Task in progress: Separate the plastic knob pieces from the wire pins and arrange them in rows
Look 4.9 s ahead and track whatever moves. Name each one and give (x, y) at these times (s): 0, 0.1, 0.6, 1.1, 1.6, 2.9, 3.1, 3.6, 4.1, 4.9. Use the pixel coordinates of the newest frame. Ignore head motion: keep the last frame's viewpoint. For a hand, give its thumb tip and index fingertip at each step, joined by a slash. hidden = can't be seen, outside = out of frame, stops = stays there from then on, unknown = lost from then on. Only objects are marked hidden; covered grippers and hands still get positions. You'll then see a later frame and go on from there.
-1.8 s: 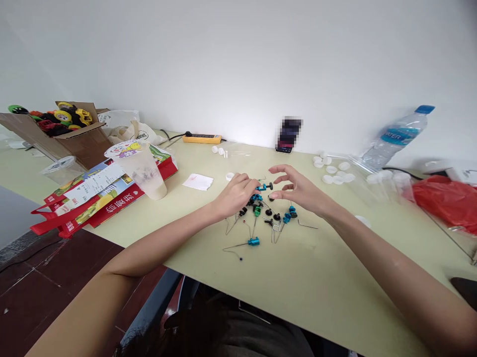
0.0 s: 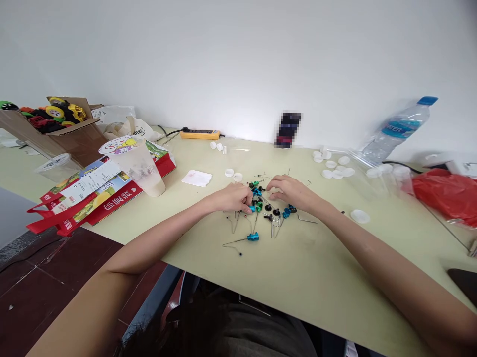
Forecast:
green knob with wire pin: (255, 185) (255, 185) (250, 176) (250, 173) (251, 169) (253, 175) stops
left hand: (254, 214)/(248, 208) (257, 212)/(251, 205) (259, 179)/(256, 177) (257, 181)/(259, 169) (249, 172)/(252, 170) (242, 179)/(249, 179) stops
right hand: (272, 193)/(268, 194) (268, 186)/(260, 185) (256, 181)/(253, 171) (250, 174)/(263, 186) (256, 164)/(263, 180) (258, 171)/(260, 180) (257, 180)/(257, 167) (259, 174)/(263, 180) (260, 180)/(259, 169) (260, 180)/(260, 164)

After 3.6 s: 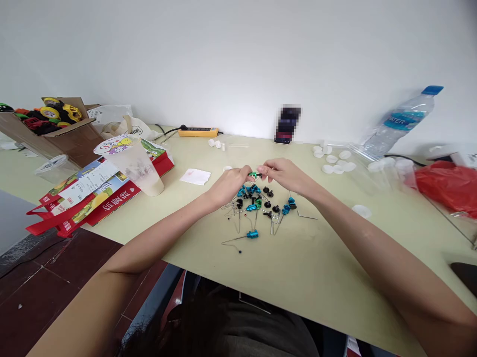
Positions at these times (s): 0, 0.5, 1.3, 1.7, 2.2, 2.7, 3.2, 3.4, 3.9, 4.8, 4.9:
green knob with wire pin: (253, 175) (251, 173) (252, 173) (252, 174) (242, 180) (243, 188) hidden hidden hidden hidden hidden
black plastic knob cap: (259, 176) (258, 172) (259, 172) (258, 174) (256, 173) (267, 189) hidden hidden hidden hidden hidden
blue knob with wire pin: hidden hidden hidden (256, 189) (256, 189) (256, 189) (262, 171) (261, 172) (254, 175) stops
black plastic knob cap: hidden hidden hidden hidden hidden hidden (267, 170) hidden hidden (258, 172) (258, 174)
left hand: (240, 178)/(248, 178) (239, 178)/(247, 177) (240, 177)/(247, 178) (245, 177)/(247, 178) (246, 177)/(239, 185) (243, 187)/(239, 191) (257, 178)/(250, 182) (264, 188)/(256, 184) (256, 177)/(256, 180) (251, 176)/(250, 178) (252, 176)/(250, 178)
right hand: (257, 170)/(262, 176) (258, 177)/(257, 166) (259, 177)/(259, 160) (257, 174)/(257, 167) (260, 173)/(255, 176) (265, 181)/(262, 184) (261, 175)/(256, 170) (250, 178)/(256, 177) (256, 165)/(264, 183) (257, 176)/(257, 168) (259, 171)/(262, 177)

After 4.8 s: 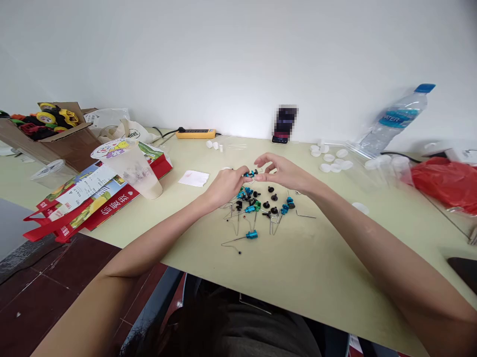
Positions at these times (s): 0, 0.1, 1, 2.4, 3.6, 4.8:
blue knob with wire pin: (289, 200) (289, 200) (289, 200) (289, 200) (289, 200) (277, 204)
left hand: (249, 176)/(248, 178) (249, 177)/(248, 178) (250, 177)/(248, 178) (250, 178)/(247, 180) (250, 177)/(242, 188) (270, 204)/(271, 193)
right hand: (255, 176)/(254, 168) (256, 172)/(259, 177) (257, 180)/(255, 160) (257, 179)/(255, 170) (256, 181)/(257, 177) (270, 195)/(268, 196)

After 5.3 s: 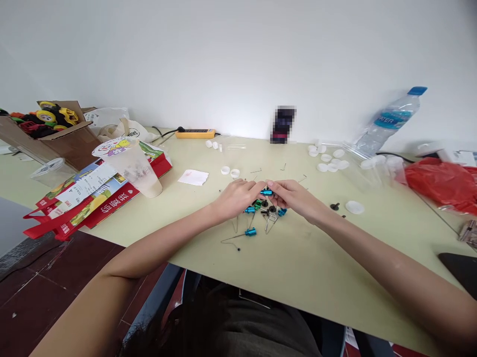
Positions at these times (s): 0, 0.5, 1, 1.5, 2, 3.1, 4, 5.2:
left hand: (260, 192)/(259, 190) (260, 189)/(258, 186) (258, 187)/(256, 186) (257, 186)/(256, 185) (254, 186)/(256, 186) (253, 185)/(256, 185) (255, 186)/(257, 185) (257, 188)/(256, 185)
right hand: (267, 182)/(272, 200) (269, 185)/(267, 183) (272, 182)/(271, 195) (270, 191)/(269, 175) (272, 183)/(272, 187) (270, 185)/(270, 179) (272, 181)/(271, 187) (270, 181)/(269, 188)

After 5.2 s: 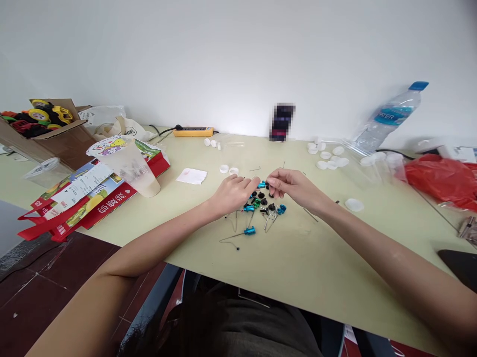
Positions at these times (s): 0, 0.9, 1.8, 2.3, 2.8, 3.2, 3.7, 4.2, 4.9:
blue knob with wire pin: (262, 184) (249, 194) hidden hidden hidden hidden hidden hidden hidden
blue knob with long wire pin: (250, 230) (250, 230) (250, 230) (250, 230) (260, 228) (270, 227) (278, 232) (277, 218) (274, 217)
round white plastic lid: (354, 204) (354, 204) (354, 204) (353, 203) (284, 245) stops
metal hex key: (311, 215) (311, 215) hidden hidden hidden (313, 224) (294, 229) (289, 223) (284, 221)
left hand: (256, 186)/(255, 184) (250, 184)/(258, 186) (268, 203)/(270, 203) (266, 199)/(267, 190) (269, 239)/(257, 226) (277, 232)/(275, 228) (283, 222)/(281, 230) (280, 221)/(284, 220) (280, 223)/(283, 222)
right hand: (269, 180)/(268, 186) (292, 191)/(294, 198) (318, 206)/(313, 207) (348, 204)/(358, 205) (284, 253)/(288, 251) (305, 220)/(296, 229) (295, 229)/(286, 230) (291, 226)/(284, 227) (291, 224)/(286, 237)

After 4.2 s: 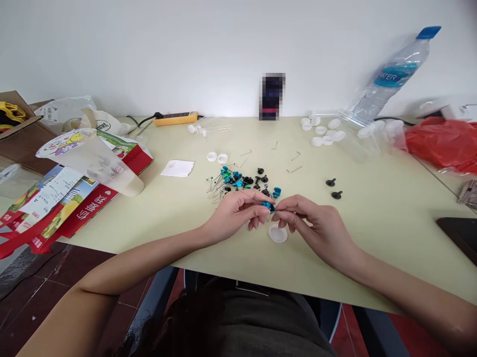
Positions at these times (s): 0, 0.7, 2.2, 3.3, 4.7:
blue knob with long wire pin: (268, 206) (265, 205) (260, 218) hidden (254, 200)
metal hex key: (282, 209) (276, 208) (273, 213) (276, 207) (277, 212)
left hand: (271, 209)/(276, 207) (271, 212)/(275, 209) (273, 210)/(271, 221) (270, 206)/(269, 217) (267, 212)/(268, 215)
right hand: (284, 213)/(277, 214) (283, 212)/(279, 225) (283, 219)/(277, 226) (284, 214)/(275, 219) (291, 194)/(273, 214)

